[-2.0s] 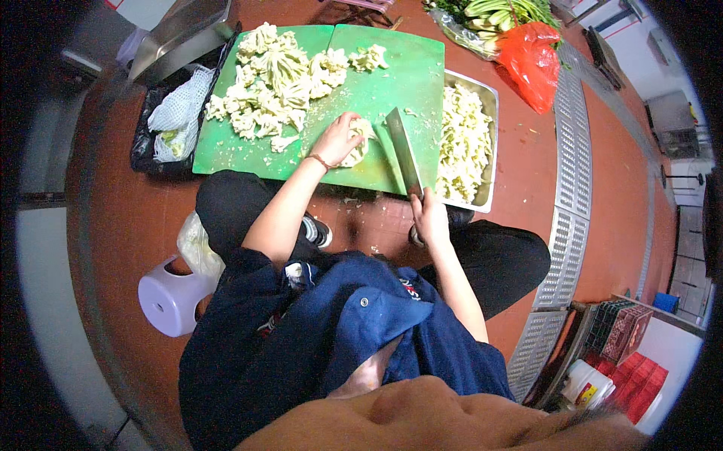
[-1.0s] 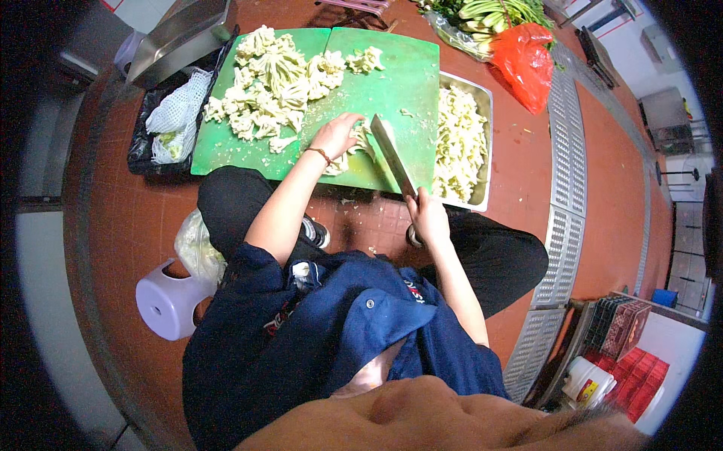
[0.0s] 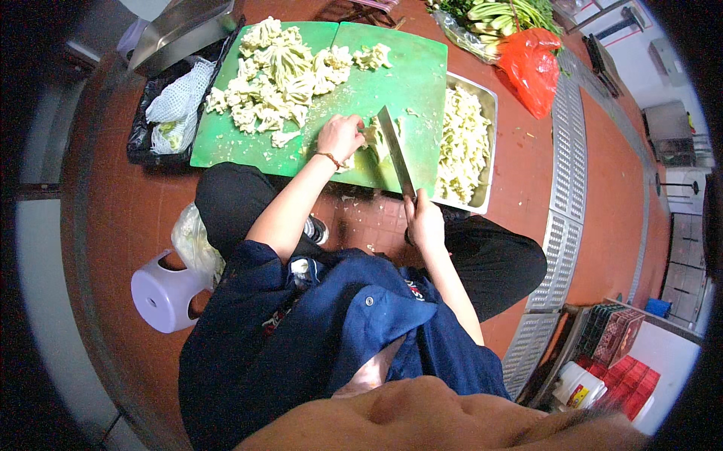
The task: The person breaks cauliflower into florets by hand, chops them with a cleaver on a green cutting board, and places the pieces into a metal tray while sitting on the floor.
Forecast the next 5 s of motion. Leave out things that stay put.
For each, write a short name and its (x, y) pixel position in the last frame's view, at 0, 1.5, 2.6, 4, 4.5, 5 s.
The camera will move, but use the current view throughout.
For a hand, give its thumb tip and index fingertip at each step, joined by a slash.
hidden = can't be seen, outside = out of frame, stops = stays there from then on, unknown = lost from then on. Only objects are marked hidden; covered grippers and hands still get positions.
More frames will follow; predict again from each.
steel cleaver with brown handle: (398, 156) (393, 151) (371, 179) (372, 178) stops
cauliflower chunk: (346, 162) (339, 155) (340, 151) (342, 146) (340, 145) (336, 145)
left hand: (360, 138)/(359, 128) (347, 146)/(337, 126) (341, 152)/(336, 137) (345, 139)/(336, 126) (344, 142)/(334, 134) (335, 142)/(328, 137)
right hand: (407, 198)/(416, 200) (404, 193)/(415, 194) (391, 224)/(400, 222) (394, 221)/(404, 220) (396, 220)/(405, 218) (393, 210)/(401, 209)

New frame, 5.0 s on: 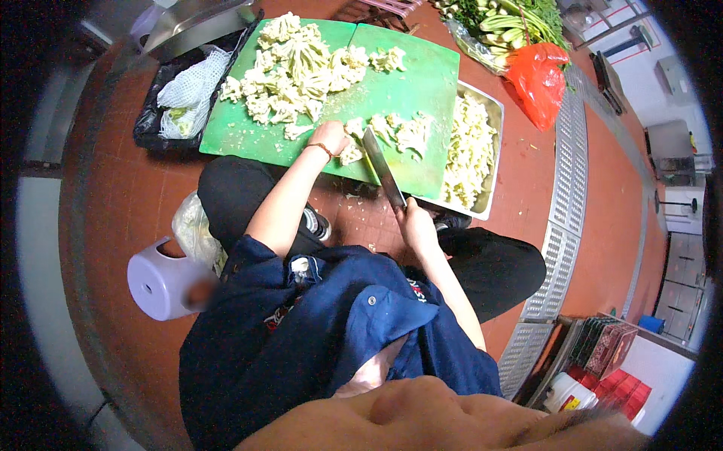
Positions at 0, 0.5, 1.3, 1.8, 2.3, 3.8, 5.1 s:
steel cleaver with brown handle: (384, 175) (384, 176) (376, 159) (380, 157) (371, 164) (378, 160) (444, 137)
left hand: (346, 140)/(339, 135) (352, 139)/(346, 136) (352, 137)/(348, 129) (348, 136)/(345, 130) (346, 160)/(329, 144) (346, 148)/(339, 138) (329, 106)/(322, 95)
right hand: (399, 209)/(407, 209) (399, 218)/(410, 217) (393, 195)/(403, 197) (395, 196)/(406, 197) (390, 200)/(401, 201) (397, 197)/(408, 197) (443, 164)/(446, 169)

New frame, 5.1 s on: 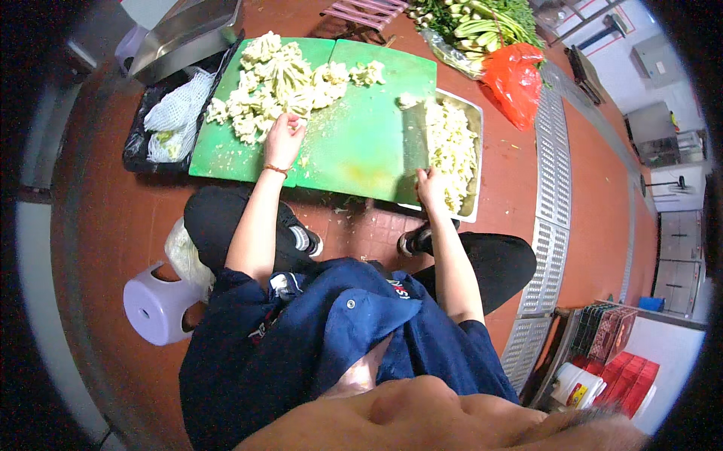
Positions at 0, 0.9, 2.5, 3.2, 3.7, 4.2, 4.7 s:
steel cleaver with brown handle: (416, 144) (378, 158) stops
crumpled white tissue: (279, 282) (279, 282) hidden (449, 416) outside (470, 373) (479, 362)
left hand: (303, 126)/(296, 116) (323, 135)/(315, 125) (336, 134)/(331, 129) (325, 137)/(320, 132) (331, 137)/(326, 133) (318, 141)/(313, 137) (323, 138)/(317, 133)
right hand: (417, 170)/(421, 174) (312, 295)/(297, 285) (358, 414)/(329, 405) (488, 410)/(476, 397) outside (463, 431)/(424, 416) (503, 374)/(455, 404)

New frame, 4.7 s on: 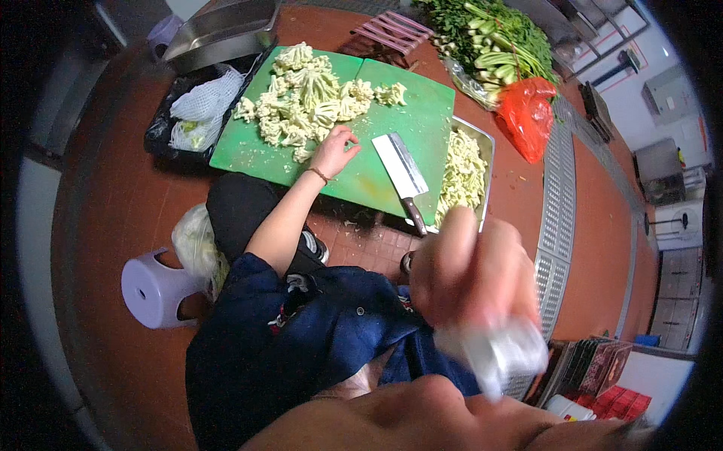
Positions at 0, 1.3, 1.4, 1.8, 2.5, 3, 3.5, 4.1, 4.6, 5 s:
metal tray of chopped cauliflower: (464, 175) (464, 175) (464, 175) (464, 175) (464, 175) (464, 175) (464, 175) (464, 175) (443, 181) (468, 190)
crumpled white tissue: (491, 352) (316, 336) (313, 327) (302, 295) (291, 252) stops
left hand: (358, 150)/(353, 145) (366, 154)/(360, 149) (363, 149)/(358, 144) (356, 153)/(352, 146) (352, 122)/(349, 119) (360, 132)/(361, 128) (365, 136)/(366, 131) (362, 134)/(355, 133) (355, 129)/(346, 135) (367, 133)/(360, 138)
right hand: (523, 341)/(482, 364) (329, 336)/(317, 326) (312, 324)/(317, 319) (277, 289)/(282, 290) (445, 195)/(464, 183) (451, 148)/(461, 138) (449, 205)/(459, 196) (497, 208)/(500, 214) (473, 221)/(475, 224) (483, 231)/(484, 234)

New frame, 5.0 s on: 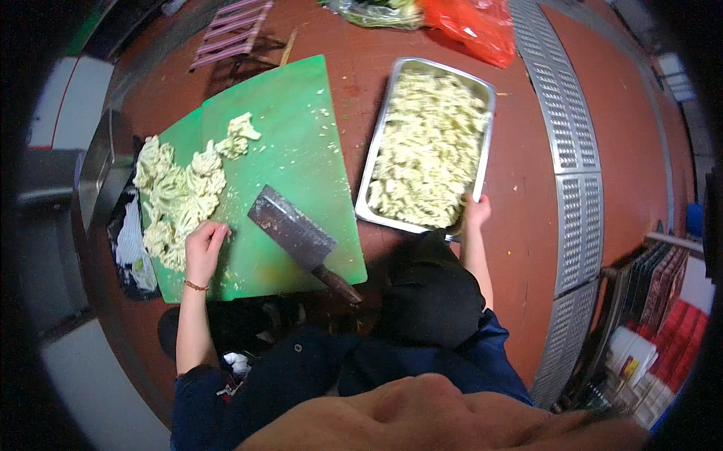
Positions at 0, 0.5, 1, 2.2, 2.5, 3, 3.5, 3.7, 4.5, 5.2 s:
metal tray of chopped cauliflower: (427, 149) (483, 143) (489, 139) stops
empty deep metal tray: (106, 169) (106, 169) (106, 169) (84, 159) (85, 131) (621, 373) (546, 402) (549, 394) (528, 373) (499, 325)
left hand: (223, 227)/(223, 235) (224, 243)/(215, 252) (122, 205)/(120, 203) (106, 193)/(104, 186) (107, 233)/(104, 224) (507, 333)/(521, 325) (495, 374)/(481, 378) (497, 366)/(488, 371) (488, 363)/(481, 364) (469, 321)/(456, 312)
right hand: (468, 193)/(471, 196) (500, 164)/(508, 163) (295, 256)/(288, 231) (338, 175)/(342, 169) (320, 214)/(322, 178) (647, 364)/(647, 363) (605, 367)/(611, 363) (613, 355)/(613, 350) (585, 373)/(583, 373) (548, 339)/(545, 340)

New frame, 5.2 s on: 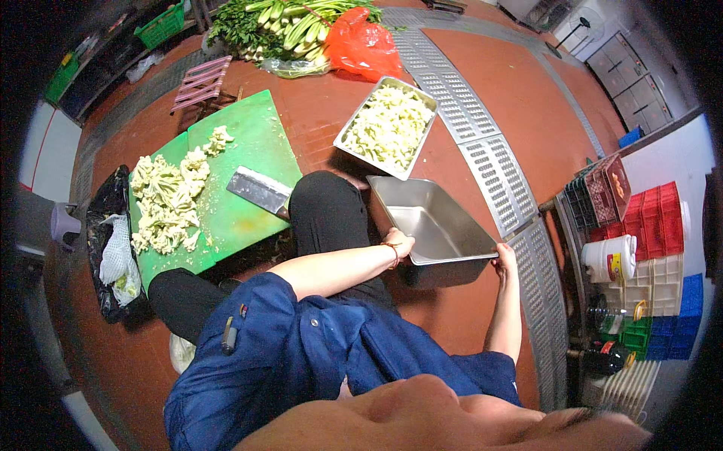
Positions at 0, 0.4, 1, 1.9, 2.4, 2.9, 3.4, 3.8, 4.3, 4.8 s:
steel cleaver with brown handle: (265, 194) (265, 194) (265, 194) (265, 194) (265, 194) (265, 194) (266, 193) (268, 193) (256, 212) (248, 215)
empty deep metal tray: (436, 230) (442, 223) (402, 209) (361, 184) (333, 156) (325, 154) stops
small cauliflower floret cluster: (218, 141) (218, 141) (218, 141) (218, 141) (218, 141) (219, 138) (231, 191) (239, 211) (251, 215) (249, 217)
left hand: (411, 239)/(399, 240) (419, 218)/(409, 216) (419, 259)/(418, 255) (240, 239)/(245, 256) (238, 246)/(241, 261) (217, 143)/(208, 133) (222, 194)/(224, 182) (233, 216)/(229, 205) (245, 218)/(238, 213) (247, 226)/(234, 215)
right hand: (497, 244)/(495, 247) (498, 246)/(494, 248) (444, 259)/(444, 254) (410, 237)/(410, 229) (381, 194)/(382, 186) (376, 166)/(379, 156) (292, 229)/(290, 209) (290, 211)/(290, 194) (280, 238)/(285, 228) (273, 238)/(277, 231)

